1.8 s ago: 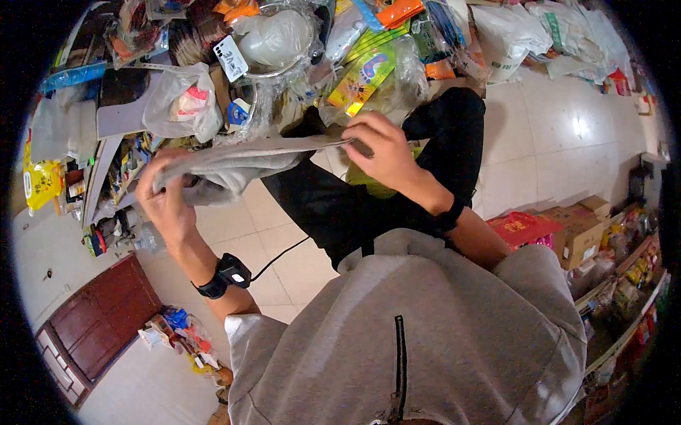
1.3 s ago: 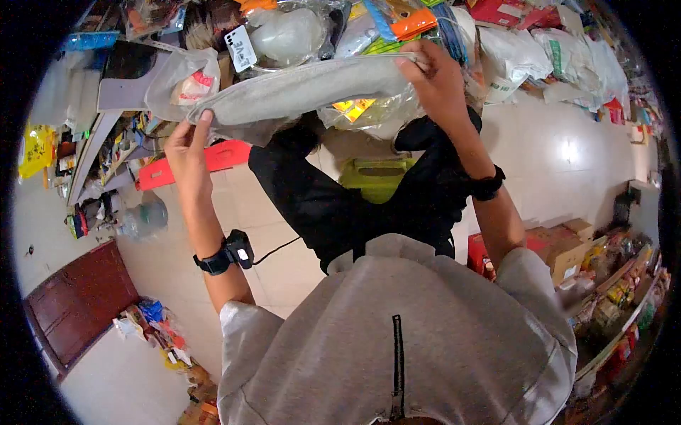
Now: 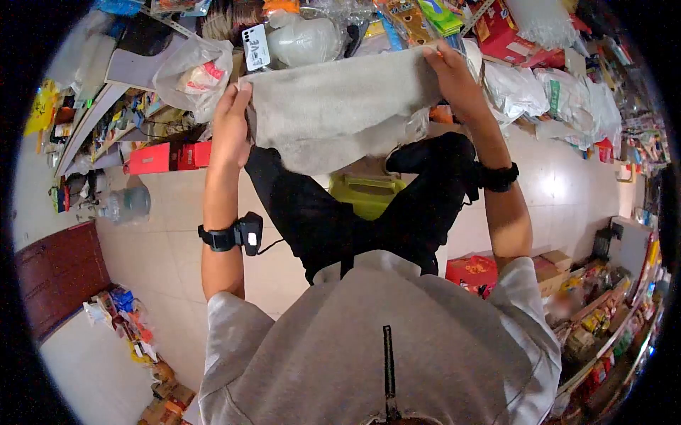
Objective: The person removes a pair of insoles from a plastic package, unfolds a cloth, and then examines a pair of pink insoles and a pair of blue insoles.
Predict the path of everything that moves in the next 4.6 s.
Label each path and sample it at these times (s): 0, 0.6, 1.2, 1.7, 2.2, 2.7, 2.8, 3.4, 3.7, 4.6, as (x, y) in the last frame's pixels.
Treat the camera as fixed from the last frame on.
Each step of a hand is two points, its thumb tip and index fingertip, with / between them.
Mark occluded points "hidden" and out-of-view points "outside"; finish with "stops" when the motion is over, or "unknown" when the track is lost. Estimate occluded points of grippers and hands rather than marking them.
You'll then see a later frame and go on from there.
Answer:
grey cloth: (340, 106) (352, 116) (356, 135) (354, 126) (347, 116) (338, 99) (336, 98) (324, 50) (330, 84) (357, 112)
left hand: (244, 78)/(254, 73) (271, 117)/(278, 108) (289, 116)/(281, 112) (283, 138)/(279, 117) (268, 120)/(264, 115) (258, 111)/(255, 101) (252, 105)/(248, 95) (209, 67)/(212, 60) (207, 67)/(211, 65) (354, 155)/(330, 111)
right hand: (424, 46)/(423, 47) (418, 87)/(411, 87) (423, 90)/(424, 87) (426, 114)/(420, 93) (428, 95)/(428, 85) (442, 66)/(442, 62) (447, 62)/(444, 59) (459, 28)/(457, 25) (438, 25)/(439, 21) (375, 88)/(379, 74)

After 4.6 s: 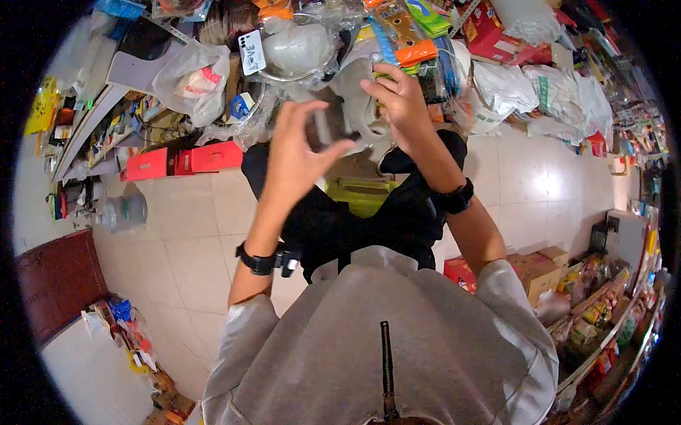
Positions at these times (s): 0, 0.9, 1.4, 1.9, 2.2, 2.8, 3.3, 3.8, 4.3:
grey cloth: (349, 104) (339, 138) (334, 136) (334, 137) (331, 128) (349, 142) (337, 137) (333, 135) (354, 141)
left hand: (348, 144)/(324, 104) (331, 137)/(335, 127) (342, 152)/(342, 138) (342, 150)/(340, 140) (321, 140)/(316, 135) (346, 136)/(343, 126) (333, 136)/(325, 117) (330, 141)/(327, 118) (344, 157)/(326, 141)
right hand: (366, 82)/(369, 70) (346, 121)/(354, 111) (344, 127)/(346, 109) (349, 127)/(347, 111) (367, 117)/(366, 105) (360, 121)/(360, 109) (348, 145)/(349, 126) (356, 148)/(353, 128) (384, 124)/(389, 107)

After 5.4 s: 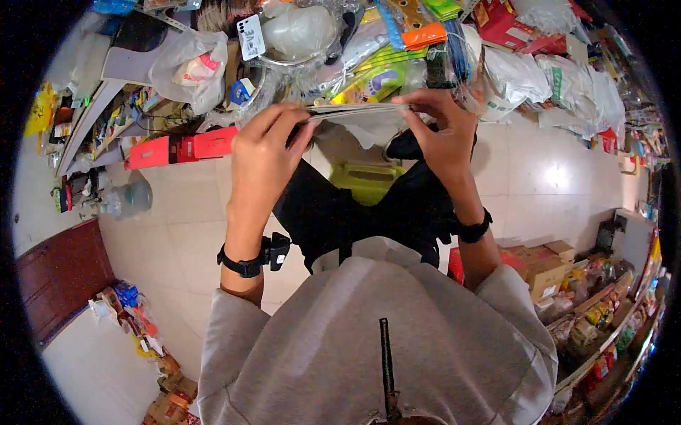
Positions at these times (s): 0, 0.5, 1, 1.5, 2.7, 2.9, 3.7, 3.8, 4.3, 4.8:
grey cloth: (360, 121) (358, 117) (361, 109) (387, 103) (318, 110) (348, 106) (336, 124) (341, 124) (330, 129) (332, 124)
left hand: (312, 124)/(303, 115) (305, 111)/(299, 94) (350, 102)/(340, 64) (397, 100)/(386, 86) (219, 70)/(234, 74) (255, 95)/(265, 97) (327, 115)/(354, 103) (319, 120)/(346, 105) (301, 119)/(325, 100) (289, 111)/(328, 89)
right hand: (403, 107)/(406, 93) (407, 96)/(411, 82) (376, 91)/(377, 79) (409, 91)/(411, 67) (400, 91)/(399, 86) (423, 72)/(419, 70) (267, 113)/(280, 115) (266, 118)/(277, 122) (353, 94)/(359, 92) (358, 102)/(371, 81)

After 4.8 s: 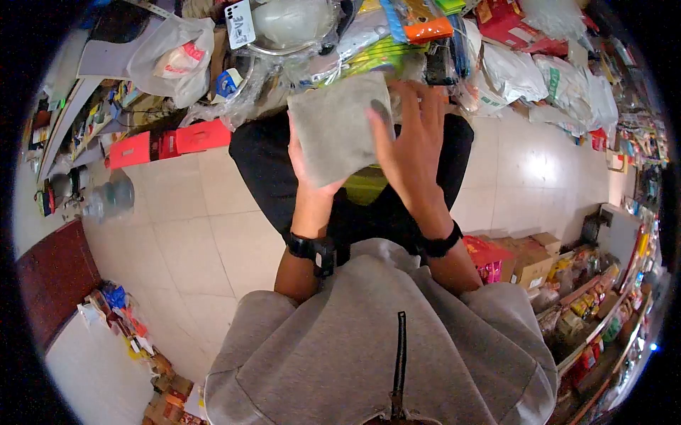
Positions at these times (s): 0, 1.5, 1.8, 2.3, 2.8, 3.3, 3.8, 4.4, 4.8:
grey cloth: (338, 127) (340, 131) (336, 137) (335, 89) (330, 70) (356, 92) (375, 145) (334, 167) (336, 165)
pink insoles in orange package: hidden hidden hidden hidden hidden (381, 8) (386, 63) (343, 109) (334, 114)
left hand: (289, 112)/(335, 88) (379, 113)/(373, 89) (363, 119)/(353, 106) (364, 69)/(354, 66) (359, 53)/(348, 52) (355, 44)/(380, 51) (345, 99)/(370, 101) (319, 135)/(347, 116) (306, 142)/(337, 123)
right hand: (373, 107)/(389, 84) (394, 97)/(396, 87) (441, 47)/(445, 44) outside unknown

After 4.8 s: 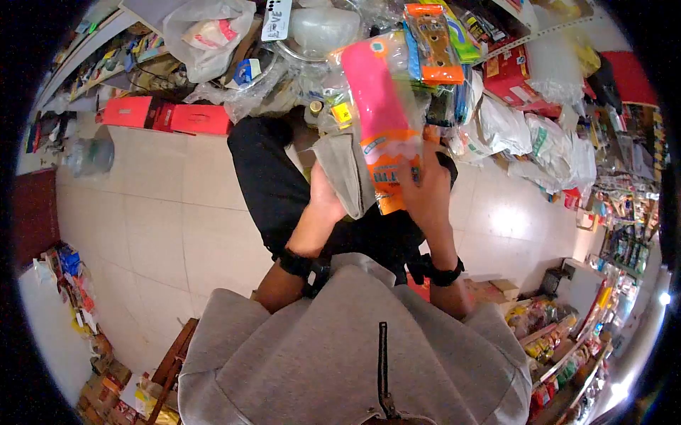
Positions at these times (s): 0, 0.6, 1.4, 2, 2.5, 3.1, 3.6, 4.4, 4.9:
grey cloth: (344, 172) (344, 174) (319, 135) (280, 127) (339, 172) (324, 154) (338, 170) (303, 160) (349, 176)
pink insoles in orange package: (382, 120) (380, 127) (338, 167) (341, 175) (342, 167) (336, 167) (340, 162) (366, 201) (378, 174)
left hand: (321, 144)/(355, 134) (331, 144)/(364, 134) (298, 98)/(326, 102) (264, 114)/(286, 97) (329, 139)/(345, 144) (311, 119)/(325, 124) (334, 141)/(343, 143) (277, 135)/(319, 120) (357, 164)/(358, 162)
right hand: (404, 156)/(412, 151) (397, 157)/(403, 148) (360, 202)/(365, 188) (386, 206)/(380, 192) (374, 191)/(351, 195) (357, 196)/(365, 185) (363, 188)/(371, 180) (360, 161)/(370, 154) (380, 121)/(388, 122)

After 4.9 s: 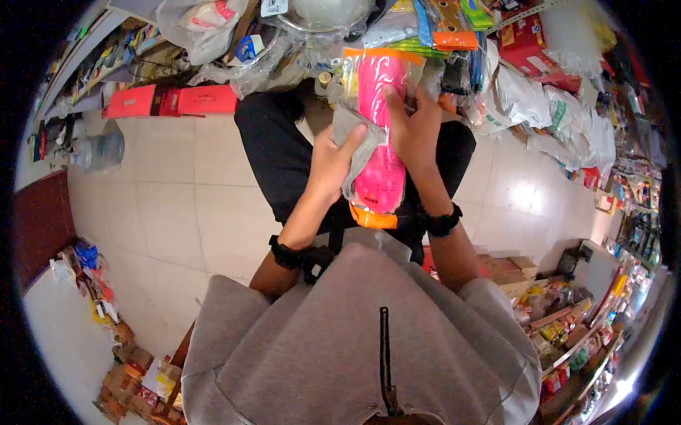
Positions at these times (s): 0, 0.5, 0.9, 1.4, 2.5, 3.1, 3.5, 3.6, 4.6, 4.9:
grey cloth: (356, 143) (346, 172) (322, 154) (335, 151) (292, 124) (318, 119) (310, 119) (310, 119) (314, 124) (314, 115)
pink insoles in orange package: (382, 136) (410, 100) (437, 94) (408, 106) (465, 68) (407, 49) (391, 41) (394, 36) (385, 16) (385, 16)
left hand: (364, 129)/(366, 129) (353, 159)/(353, 149) (300, 143)/(326, 119) (319, 120)/(329, 112) (265, 106)/(289, 91) (342, 103)/(329, 84) (336, 96)/(320, 92) (334, 98)/(319, 91) (340, 113)/(332, 106) (287, 94)/(309, 86)
right hand: (385, 83)/(395, 84) (447, 49)/(447, 53) (505, 61)/(496, 57) (477, 103)/(478, 91) (476, 115)/(485, 92) (421, 102)/(413, 67) (405, 81)/(395, 50) (405, 70)/(397, 40) outside outside

